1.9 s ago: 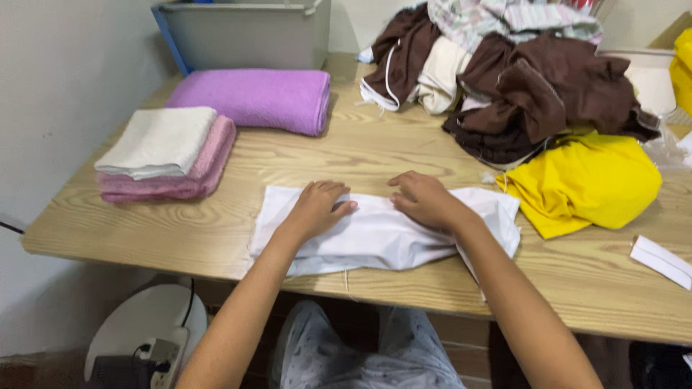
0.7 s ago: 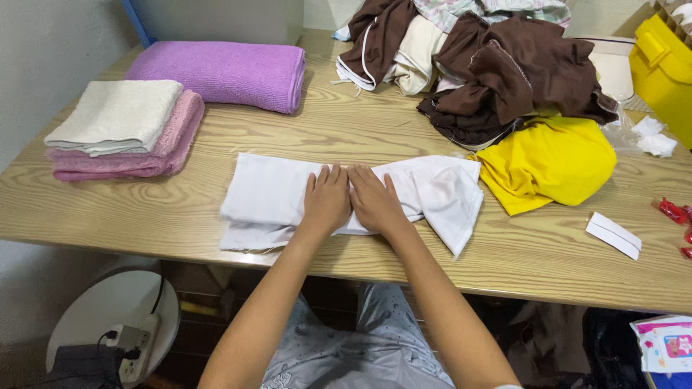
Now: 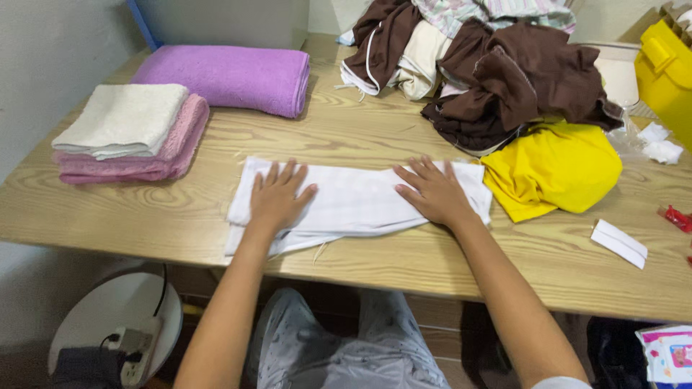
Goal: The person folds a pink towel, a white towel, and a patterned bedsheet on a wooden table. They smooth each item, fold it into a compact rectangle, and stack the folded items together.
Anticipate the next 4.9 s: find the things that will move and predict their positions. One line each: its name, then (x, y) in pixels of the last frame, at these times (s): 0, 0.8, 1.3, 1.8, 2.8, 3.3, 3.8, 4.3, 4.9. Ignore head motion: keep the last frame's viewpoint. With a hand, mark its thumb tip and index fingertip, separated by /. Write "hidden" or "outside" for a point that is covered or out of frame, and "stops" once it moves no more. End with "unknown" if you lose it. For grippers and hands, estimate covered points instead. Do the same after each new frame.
pink and white patterned sheet: (357, 204) (354, 174) (355, 175) (356, 176) (356, 171) (359, 175) (356, 175) (357, 133) (349, 150)
left hand: (315, 187)/(304, 164) (309, 159)/(299, 143) (364, 187)/(354, 154) (331, 175)/(320, 149) (361, 163)/(355, 138) (351, 173)/(341, 143) (306, 152)/(308, 137) (296, 103)/(297, 99) (295, 102)/(292, 108)
right hand: (401, 189)/(399, 165) (423, 151)/(428, 134) (364, 172)/(364, 148) (403, 159)/(404, 140) (367, 164)/(363, 139) (391, 167)/(396, 143) (425, 161)/(424, 149) (449, 115)/(449, 109) (426, 146)/(432, 143)

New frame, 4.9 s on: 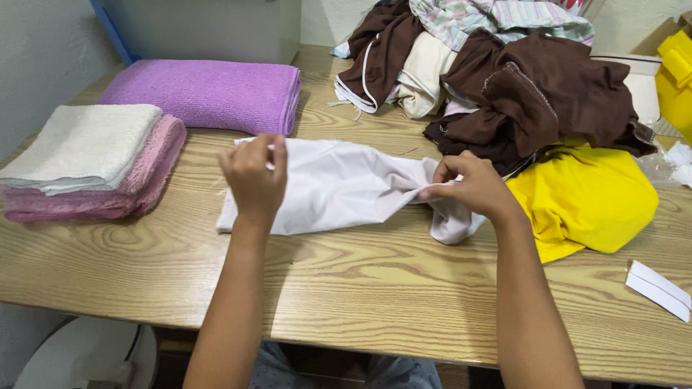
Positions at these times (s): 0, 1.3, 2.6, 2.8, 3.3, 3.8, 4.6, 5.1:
pink and white patterned sheet: (346, 186) (358, 190) stops
folded purple towel: (208, 95) (208, 95) (201, 79) (200, 78) (197, 70) (192, 70) (188, 81) (188, 81)
stack of folded white and pink towels: (89, 160) (89, 160) (89, 160) (89, 160) (89, 160) (89, 160) (98, 151) (106, 146)
left hand: (283, 138)/(280, 143) (311, 178)/(291, 157) (202, 126)/(211, 80) (199, 107)/(205, 75) (191, 95)/(194, 72) (189, 101)/(195, 77) (178, 138)/(154, 89) (177, 184)/(123, 128)
right hand: (431, 185)/(439, 180) (403, 189)/(412, 165) (268, 133)/(262, 91) (267, 130)/(259, 91) (255, 120)/(246, 84) (256, 121)/(247, 88) (228, 143)/(212, 96) (173, 181)/(144, 121)

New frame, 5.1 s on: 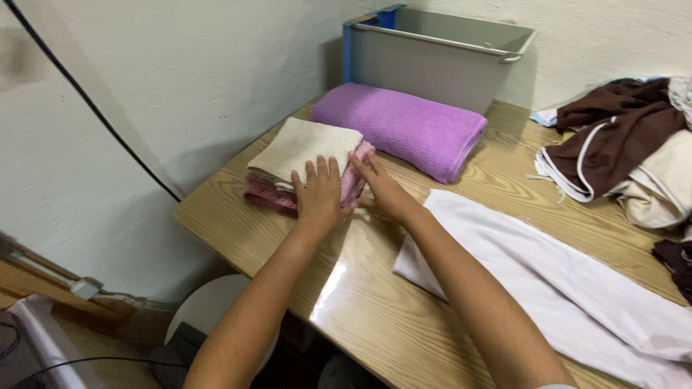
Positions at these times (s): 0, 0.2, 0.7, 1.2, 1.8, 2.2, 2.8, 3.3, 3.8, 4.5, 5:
pink and white patterned sheet: (541, 283) (541, 283) (541, 283) (541, 283) (561, 288) (523, 273) (505, 270) (517, 281) (506, 289) (505, 302) (517, 303)
stack of folded white and pink towels: (308, 164) (307, 164) (292, 144) (286, 145) (273, 151) stops
left hand: (352, 212)/(331, 156) (344, 208)/(327, 157) (315, 193)/(308, 145) (306, 185)/(303, 146) (440, 224)/(435, 196) (492, 263)/(480, 228) (475, 271)/(469, 239) (460, 257)/(463, 238) (448, 277)/(454, 237) (448, 280)/(448, 265) (398, 268)/(414, 254)
right hand: (351, 209)/(349, 155) (342, 206)/(343, 156) (322, 183)/(324, 143) (330, 195)/(326, 161) (460, 236)/(461, 208) (563, 277)/(571, 255) (664, 316)/(673, 293) (663, 329)/(667, 327) (675, 368)/(667, 329) (634, 381)/(619, 356) outside/(678, 380)

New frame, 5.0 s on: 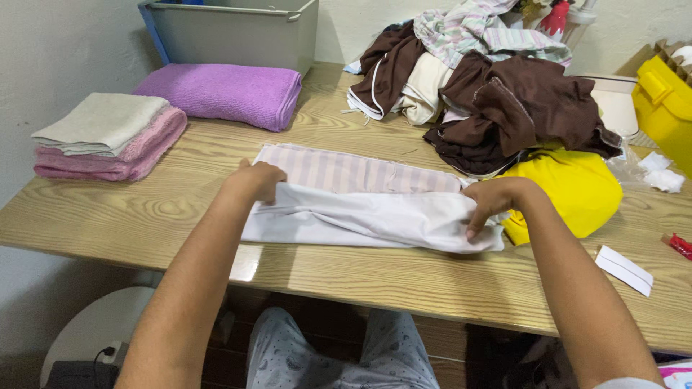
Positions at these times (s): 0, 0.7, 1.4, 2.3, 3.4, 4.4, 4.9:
pink and white patterned sheet: (365, 201) (363, 177) (368, 207) (353, 201) (351, 203) (351, 220) (354, 220)
left hand: (266, 201)/(279, 187) (239, 155)/(238, 153) (267, 174)/(267, 163) (313, 181)/(296, 158) (325, 227)/(322, 187) (321, 188)/(302, 161) (320, 191)/(301, 164)
right hand: (473, 237)/(458, 210) (486, 181)/(485, 173) (470, 177)/(462, 181) (393, 179)/(413, 155) (401, 225)/(399, 184) (392, 188)/(417, 162) (395, 186)/(413, 161)

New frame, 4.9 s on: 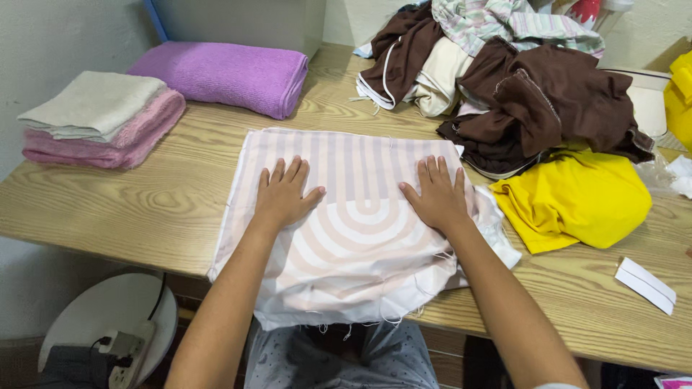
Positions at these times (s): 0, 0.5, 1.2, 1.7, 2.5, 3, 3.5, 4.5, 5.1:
pink and white patterned sheet: (357, 221) (358, 231) (352, 240) (348, 232) (351, 231) (354, 234) (362, 234) stops
left hand: (322, 191)/(303, 161) (322, 203)/(302, 173) (319, 180)/(296, 153) (308, 173)/(284, 148) (305, 170)/(290, 146) (341, 188)/(333, 169) (359, 189)/(349, 163) (347, 186)/(336, 163) (321, 183)/(311, 157)
right hand: (403, 188)/(423, 162) (407, 203)/(419, 178) (410, 175)/(434, 156) (404, 169)/(445, 133) (396, 171)/(413, 145) (382, 181)/(392, 158) (370, 179)/(382, 155) (374, 185)/(382, 161) (416, 178)/(428, 154)

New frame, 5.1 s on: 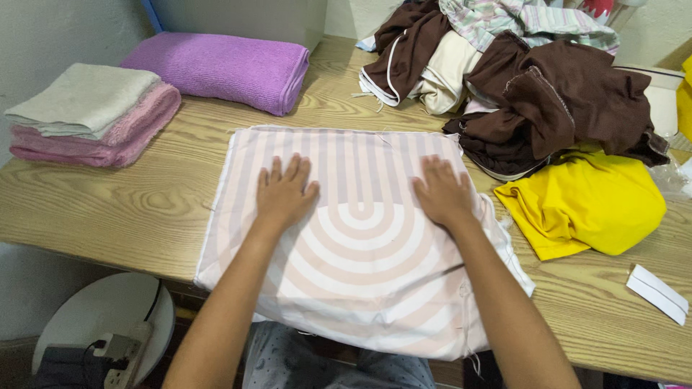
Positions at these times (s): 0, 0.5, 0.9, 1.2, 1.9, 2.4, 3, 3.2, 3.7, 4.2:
pink and white patterned sheet: (359, 233) (348, 235) (344, 233) stops
left hand: (315, 184)/(306, 158) (270, 186)/(258, 159) (266, 185)/(255, 160) (289, 182)/(282, 169) (299, 183)/(292, 165) (270, 178)/(263, 161) (263, 180)/(254, 157) (274, 182)/(263, 164) (336, 198)/(331, 172) (271, 194)/(266, 168)
right hand: (413, 180)/(426, 155) (460, 175)/(459, 166) (449, 168)/(454, 168) (430, 174)/(437, 173) (425, 167)/(429, 167) (467, 144)/(467, 145) (455, 157)/(464, 142) (442, 153)/(440, 143) (367, 194)/(370, 168) (433, 190)/(443, 165)

